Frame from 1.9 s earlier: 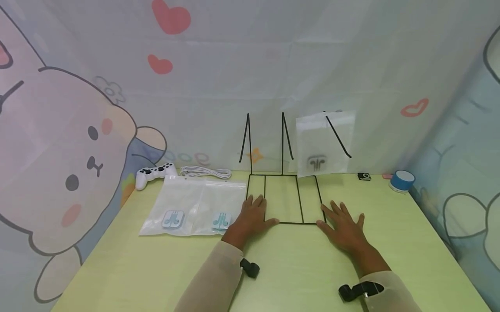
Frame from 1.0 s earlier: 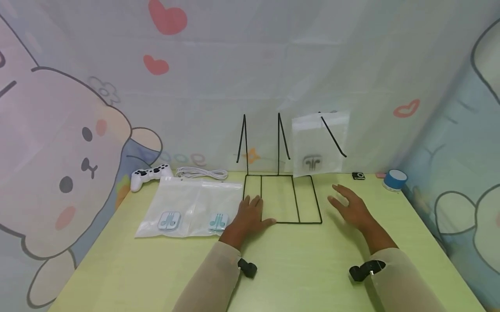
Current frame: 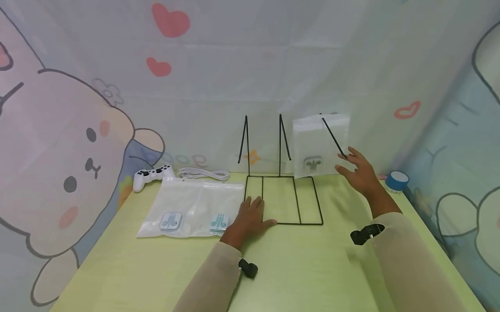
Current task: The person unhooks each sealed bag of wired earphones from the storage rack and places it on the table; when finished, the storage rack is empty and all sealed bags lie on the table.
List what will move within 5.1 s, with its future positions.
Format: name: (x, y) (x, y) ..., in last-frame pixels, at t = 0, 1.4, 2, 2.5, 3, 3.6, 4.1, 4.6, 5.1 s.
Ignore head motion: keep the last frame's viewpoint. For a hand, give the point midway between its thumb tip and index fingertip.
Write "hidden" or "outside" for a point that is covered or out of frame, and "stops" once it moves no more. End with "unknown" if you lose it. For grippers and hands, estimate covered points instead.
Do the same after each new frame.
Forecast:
right hand: (329, 160) (322, 160) (324, 160) (325, 155) (336, 154) (332, 168) (328, 168) (330, 173) (328, 179)

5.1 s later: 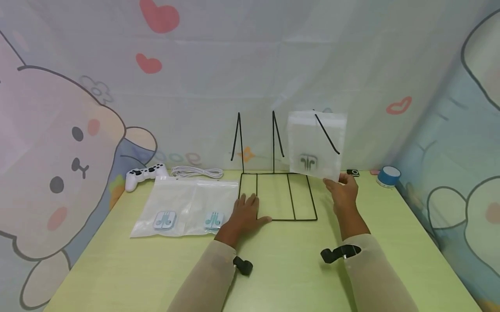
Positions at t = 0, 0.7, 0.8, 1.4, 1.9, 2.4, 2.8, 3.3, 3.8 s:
sealed bag with black earphones: (316, 146) (314, 146) (314, 146) (315, 146) (314, 148) (319, 151) (322, 158) (329, 167) (331, 173)
right hand: (322, 175) (315, 156) (319, 152) (317, 156) (312, 156) (317, 157) (321, 163) (327, 172) (331, 178)

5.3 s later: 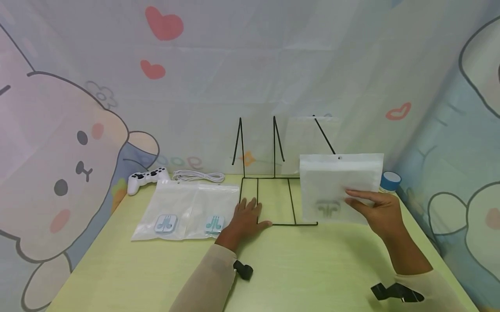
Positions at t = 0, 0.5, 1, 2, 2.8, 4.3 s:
sealed bag with black earphones: (340, 188) (338, 195) (344, 194) (355, 206) (350, 216) (345, 216)
right hand: (340, 195) (339, 200) (342, 195) (351, 202) (345, 209) (350, 199)

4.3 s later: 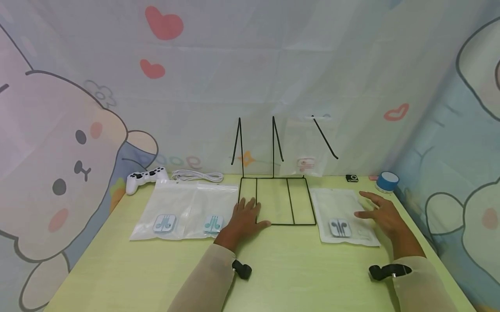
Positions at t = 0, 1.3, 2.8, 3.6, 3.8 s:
sealed bag with pink earphones: (310, 146) (310, 146) (312, 151) (319, 152) (322, 153)
right hand: (348, 199) (325, 167) (307, 160) (319, 159) (323, 159)

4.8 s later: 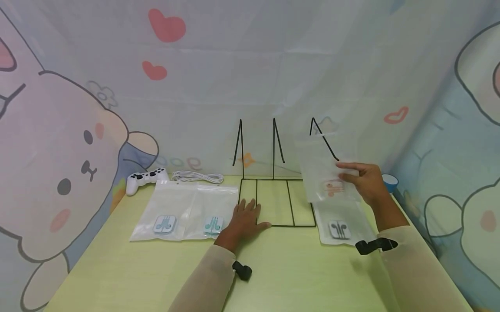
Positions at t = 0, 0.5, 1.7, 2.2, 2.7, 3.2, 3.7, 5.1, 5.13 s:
sealed bag with pink earphones: (330, 168) (331, 172) (335, 183) (337, 188) (339, 191) (342, 195) (346, 203) (383, 223) (383, 223)
right hand: (330, 169) (330, 171) (335, 182) (339, 188) (340, 193) (343, 196) (347, 202) (378, 215) (378, 215)

